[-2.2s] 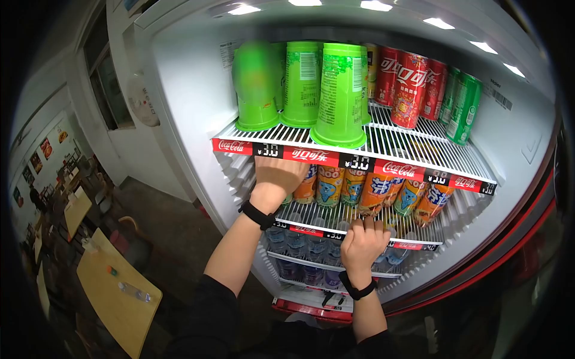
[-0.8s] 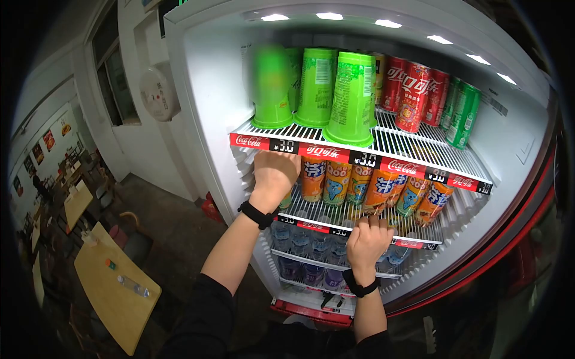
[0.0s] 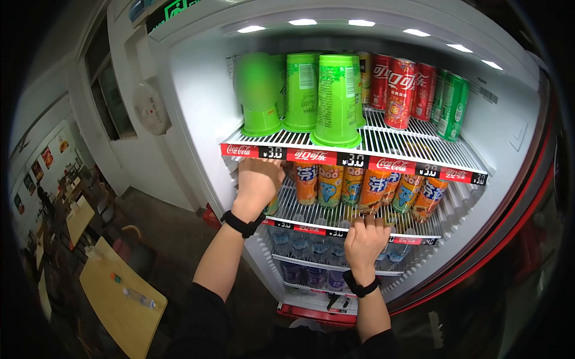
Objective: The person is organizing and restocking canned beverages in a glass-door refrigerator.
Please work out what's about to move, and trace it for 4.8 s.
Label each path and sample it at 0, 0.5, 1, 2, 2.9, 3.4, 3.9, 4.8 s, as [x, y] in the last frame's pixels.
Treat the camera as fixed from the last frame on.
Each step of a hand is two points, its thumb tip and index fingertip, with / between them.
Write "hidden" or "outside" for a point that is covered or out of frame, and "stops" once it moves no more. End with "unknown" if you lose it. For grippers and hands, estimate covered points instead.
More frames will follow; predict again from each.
yellow Qoo can: [272, 203] [261, 184] stops
orange Fanta can: [305, 182] [305, 182] hidden hidden hidden hidden [305, 213] [299, 210]
left hand: [281, 169]/[273, 169] [306, 159]/[292, 153] [326, 167]/[326, 158] [332, 163]/[332, 153] [326, 158]/[320, 152] [320, 157]/[315, 161] [317, 163]/[308, 167] [309, 167]/[307, 165]

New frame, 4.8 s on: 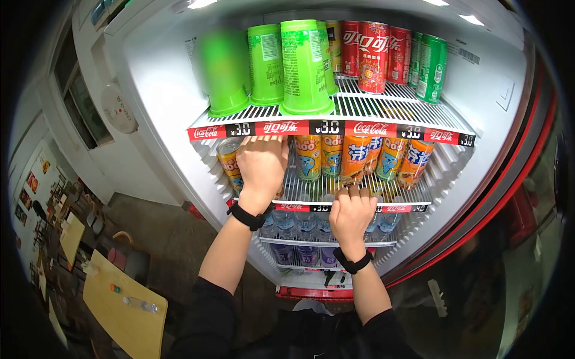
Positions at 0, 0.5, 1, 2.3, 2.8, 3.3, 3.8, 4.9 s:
orange Fanta can: [279, 188] [278, 188] [259, 163] stops
yellow Qoo can: [308, 158] [308, 158] [317, 158] [316, 177] [312, 182] [308, 188] [306, 190] [301, 190]
left hand: [283, 142]/[280, 140] [292, 139]/[282, 139] [330, 147]/[306, 146] [338, 137]/[324, 124] [321, 150]/[310, 136] [314, 156]/[304, 145] [306, 152]/[301, 139] [305, 157]/[297, 143]

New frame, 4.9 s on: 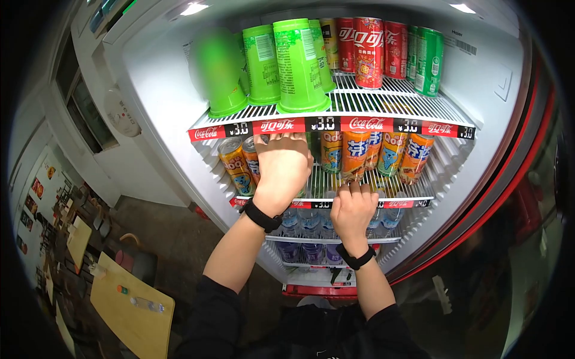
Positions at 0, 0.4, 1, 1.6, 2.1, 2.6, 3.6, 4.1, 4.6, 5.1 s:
yellow Qoo can: [301, 187] [290, 171] stops
left hand: [305, 154]/[296, 141] [306, 138]/[285, 140] [280, 141]/[272, 138] [281, 137]/[269, 148] [280, 138]/[269, 148] [280, 142]/[272, 127] [280, 136]/[272, 126] [276, 138]/[269, 124] [276, 140]/[268, 133] [269, 146]/[256, 144]

